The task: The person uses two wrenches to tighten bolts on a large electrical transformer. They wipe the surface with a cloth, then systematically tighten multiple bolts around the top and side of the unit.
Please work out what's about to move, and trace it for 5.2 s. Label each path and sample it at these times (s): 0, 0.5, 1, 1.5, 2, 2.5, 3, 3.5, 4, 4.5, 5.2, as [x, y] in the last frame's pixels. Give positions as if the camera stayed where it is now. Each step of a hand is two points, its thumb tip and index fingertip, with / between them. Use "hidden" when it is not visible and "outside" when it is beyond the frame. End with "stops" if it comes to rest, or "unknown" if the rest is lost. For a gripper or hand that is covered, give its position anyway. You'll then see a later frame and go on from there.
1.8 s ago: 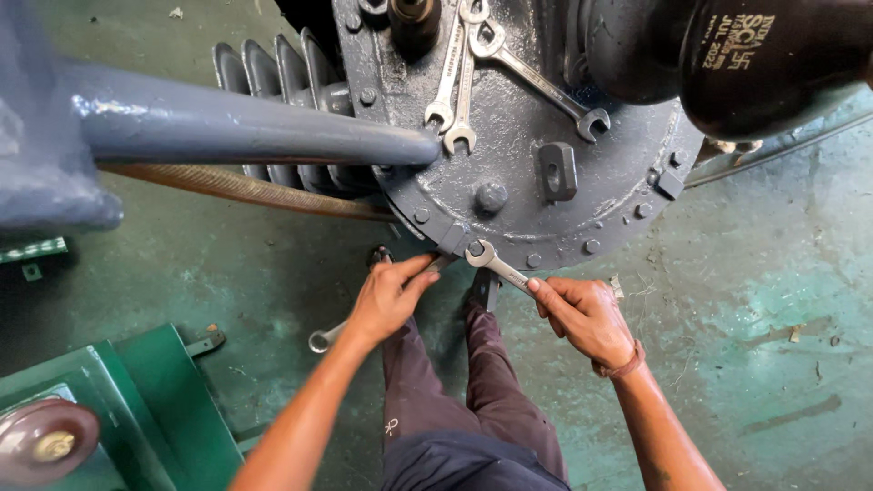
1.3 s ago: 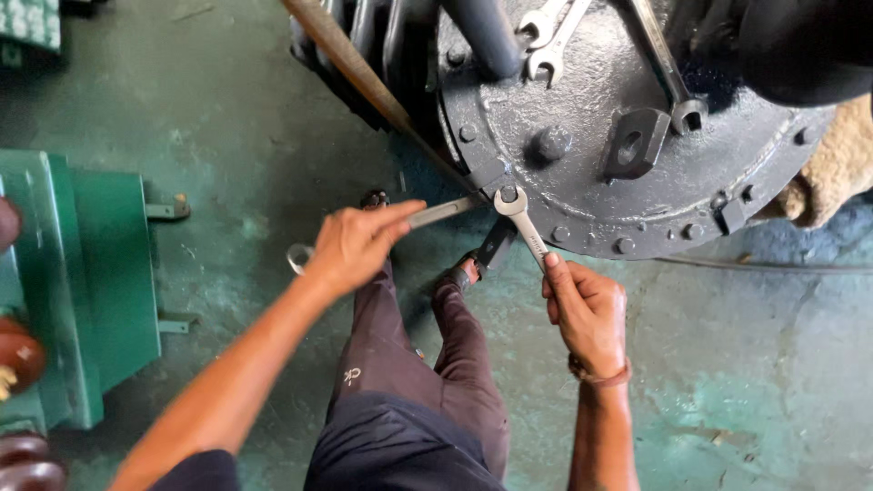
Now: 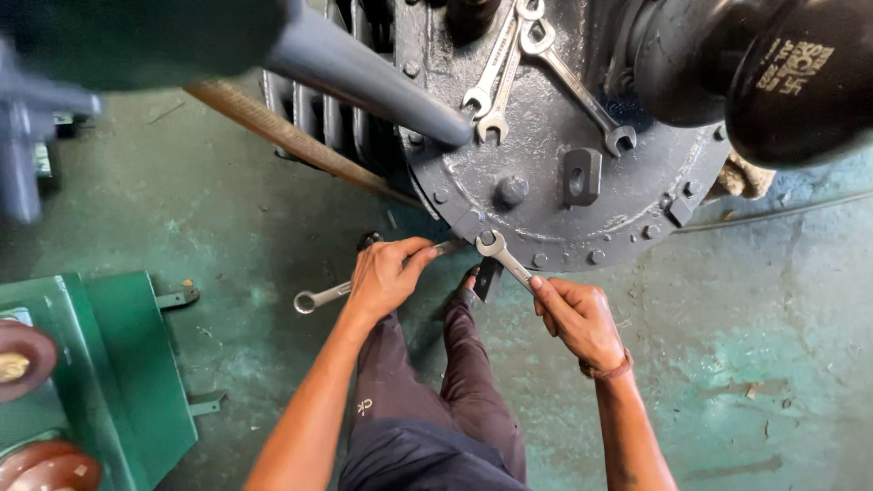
long ring spanner: [389, 271] [394, 266] [426, 292] [375, 247] [371, 231] [372, 219] [379, 229] [428, 363] [473, 326] [478, 315] [504, 312]
short open-end wrench: [527, 280] [519, 242] [525, 265] [527, 280] [524, 254] [515, 222] [523, 239] [639, 299] [654, 286] [631, 291] [573, 261]
left hand: [428, 248]/[425, 245] [396, 261]/[386, 283] [447, 253]/[446, 251] [434, 232]/[428, 230] [430, 209]/[416, 224] [427, 183]/[414, 193] [440, 205]/[417, 209] [461, 316]/[453, 321] [484, 279]/[484, 286] [489, 262]/[486, 267] [510, 311]/[521, 310]
right hand: [537, 279]/[542, 314] [532, 248]/[537, 282] [534, 267]/[540, 300] [536, 281]/[541, 314] [534, 259]/[540, 293] [524, 228]/[530, 257] [535, 243]/[546, 273] [650, 298]/[643, 329] [665, 288]/[676, 315] [641, 291]/[659, 316] [582, 262]/[599, 294]

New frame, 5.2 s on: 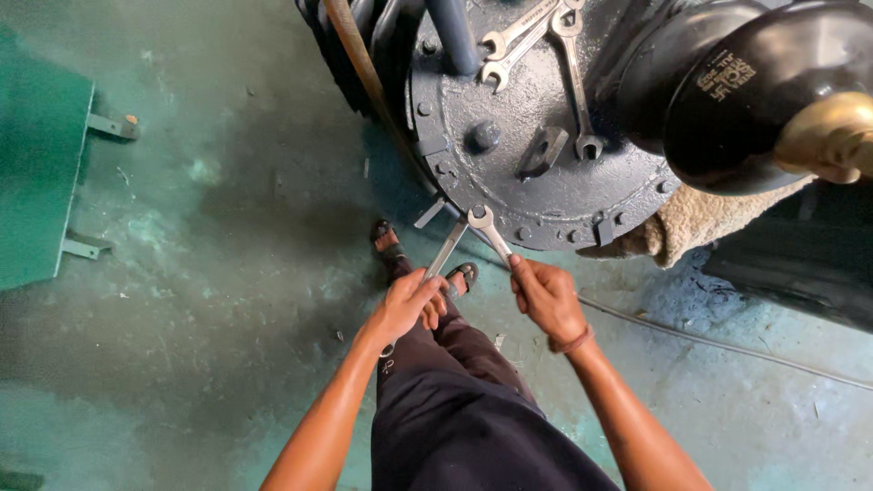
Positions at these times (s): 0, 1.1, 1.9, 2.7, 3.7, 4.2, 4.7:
long ring spanner: [428, 280] [471, 285] [455, 263] [433, 303] [496, 360] [493, 385] [481, 361]
short open-end wrench: [507, 256] [532, 278] [560, 287] [537, 302] [517, 313] [514, 369] [503, 355]
silver open-end wrench: [531, 40] [531, 40] [531, 40] [531, 40] [531, 40] [531, 40] outside
left hand: [433, 280]/[443, 287] [468, 223]/[468, 212] [479, 240]/[487, 250] [426, 333]/[424, 348] [483, 383]/[469, 378] [516, 163]/[513, 154] [517, 42]/outside
right hand: [513, 259]/[514, 296] [542, 282]/[544, 322] [570, 291]/[576, 327] [547, 303]/[540, 340] [480, 325]/[494, 336] [499, 384]/[506, 369] [476, 365]/[491, 348]

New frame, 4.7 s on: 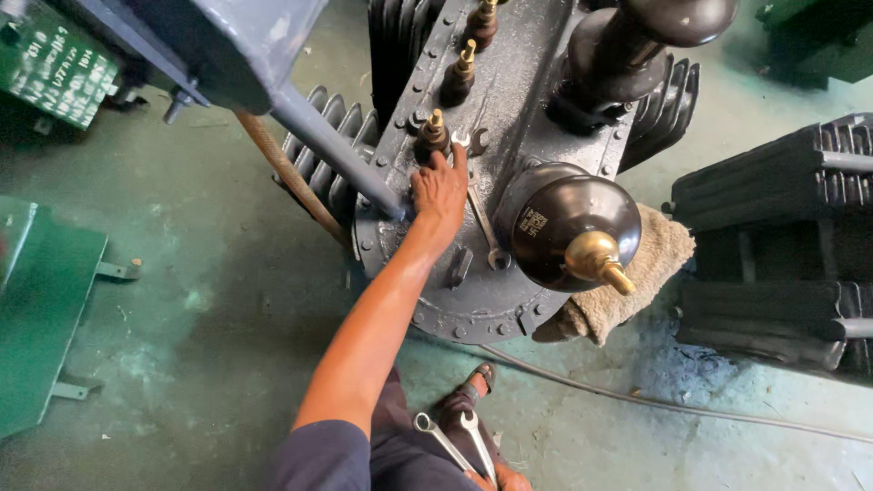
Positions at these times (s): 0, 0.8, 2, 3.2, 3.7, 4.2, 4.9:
long ring spanner: [464, 464] [489, 472] [492, 399] [455, 401] [421, 382] [433, 401] [445, 400]
short open-end wrench: [484, 454] [506, 462] [518, 408] [563, 384] [567, 406] [500, 363] [483, 360]
large double open-end wrench: [482, 218] [479, 225] [425, 221] stops
silver open-end wrench: [457, 157] [491, 98] stops
left hand: [446, 184]/[450, 141] [459, 219]/[476, 212] [478, 366]/[450, 344] [464, 378]/[454, 361] [438, 349]/[442, 331] [440, 390]/[453, 390] [437, 415]/[444, 428]
right hand: [458, 468]/[473, 448] [493, 481]/[501, 472] [503, 434]/[520, 435] [548, 405]/[556, 421] [555, 429]/[570, 438] [508, 362]/[520, 391] [488, 360]/[490, 394]

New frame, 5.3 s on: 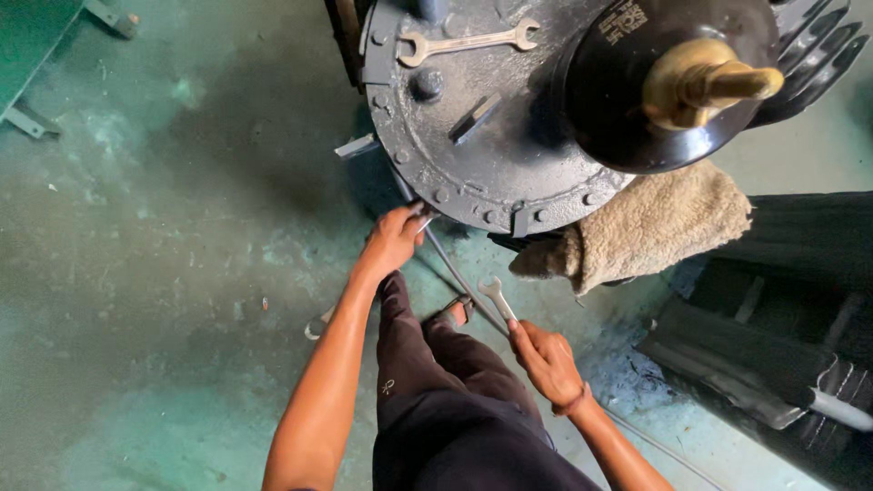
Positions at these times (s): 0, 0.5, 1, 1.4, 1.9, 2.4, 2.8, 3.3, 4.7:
long ring spanner: [375, 269] [398, 267] [417, 277] [444, 308] [489, 310] [467, 307] [415, 268] [401, 280] [440, 324]
short open-end wrench: [510, 321] [538, 321] [521, 279] [506, 285] [499, 291] [496, 273] [494, 286] [500, 302] [508, 317]
left hand: [425, 218]/[428, 216] [453, 231]/[453, 239] [464, 238]/[468, 247] [463, 265]/[481, 255] [485, 287]/[499, 276] [491, 239]/[494, 243] [468, 245]/[465, 258] [462, 256]/[467, 273] [432, 352]/[436, 359]
right hand: [516, 321]/[521, 348] [545, 324]/[545, 351] [527, 281]/[535, 316] [512, 284]/[505, 319] [511, 285]/[493, 315] [505, 271]/[491, 302] [504, 282]/[489, 314] [511, 298]/[497, 333] [511, 308]/[501, 342]

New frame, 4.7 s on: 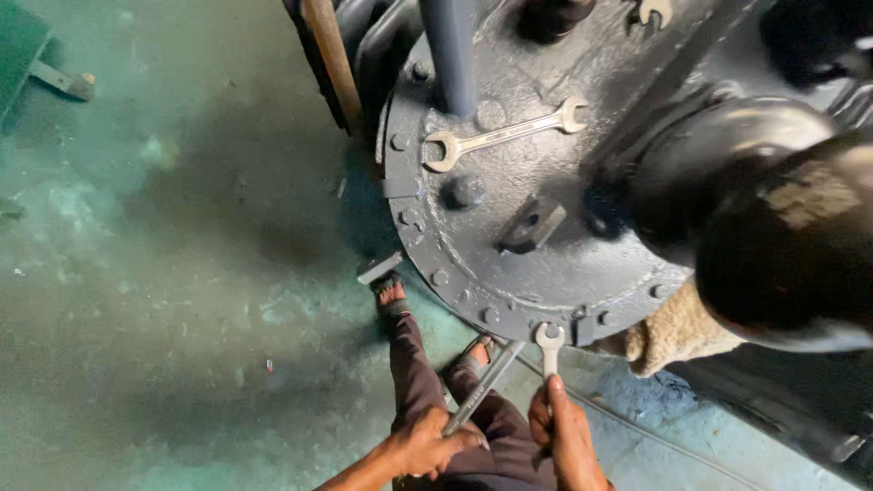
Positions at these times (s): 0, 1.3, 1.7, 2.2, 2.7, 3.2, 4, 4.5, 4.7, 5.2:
long ring spanner: [473, 400] [515, 366] [484, 372] [500, 385] [488, 367] [567, 353] [552, 373] [591, 368] [561, 345] [558, 364]
short open-end wrench: [551, 389] [584, 425] [605, 428] [610, 320] [609, 314] [600, 299] [749, 317] [616, 385] [593, 390] [654, 345]
left hand: [471, 436]/[475, 440] [535, 287]/[540, 285] [523, 292]/[537, 302] [529, 346]/[540, 332] [505, 396]/[512, 402] [581, 371]/[598, 376] [544, 308]/[549, 305] [579, 304]/[578, 290] [574, 268]/[573, 262] [577, 287]/[583, 297]
right hand: [553, 380]/[546, 419] [573, 435]/[572, 447] [607, 434]/[599, 452] [617, 327]/[622, 344] [614, 313]/[621, 326] [602, 302]/[616, 318] [674, 336]/[719, 345] [592, 403]/[612, 415] [575, 409]/[590, 418] [663, 349]/[657, 370]

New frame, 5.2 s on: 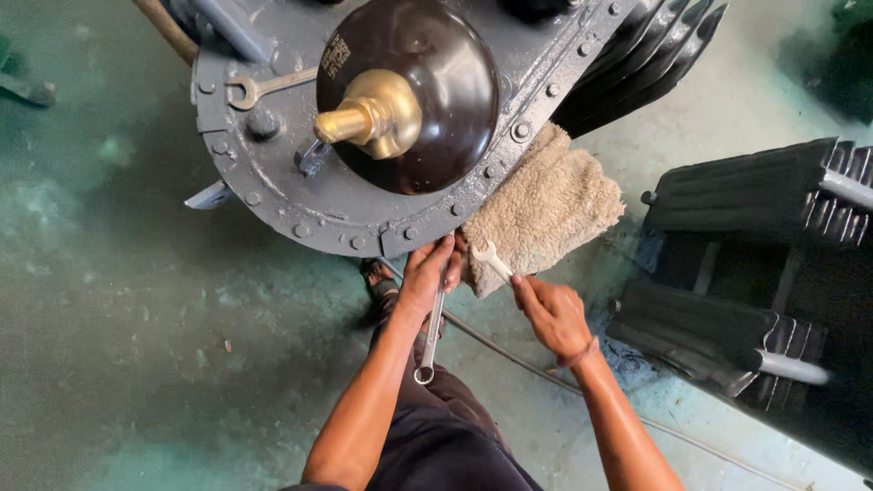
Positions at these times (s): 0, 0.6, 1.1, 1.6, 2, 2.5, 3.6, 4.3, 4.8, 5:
long ring spanner: [436, 306] [444, 306] [460, 299] [465, 307] [616, 366] [565, 298] [417, 273] [448, 295] [596, 294] [612, 244]
short open-end wrench: [514, 281] [506, 241] [498, 244] [506, 289] [623, 332] [575, 265] [415, 235] [443, 245] [605, 249] [599, 216]
beige cloth: [543, 209] [543, 209] [543, 209] [543, 209] [533, 207] [578, 392] [394, 220] [416, 231] [446, 230] [462, 235]
left hand: [449, 235]/[459, 245] [441, 309]/[451, 339] [447, 302]/[468, 336] [478, 339]/[482, 346] [496, 252]/[452, 217] [452, 368]/[478, 343] [337, 153]/[351, 109] [381, 155]/[379, 128] [390, 206]/[381, 174] [371, 213]/[361, 177]
right hand: [516, 282]/[523, 305] [502, 240]/[508, 255] [497, 238]/[514, 266] [469, 323]/[497, 313] [596, 330]/[595, 351] [536, 284]/[569, 255] [393, 237]/[403, 225] [443, 253]/[436, 252] [592, 257]/[575, 263] [596, 229]/[588, 238]

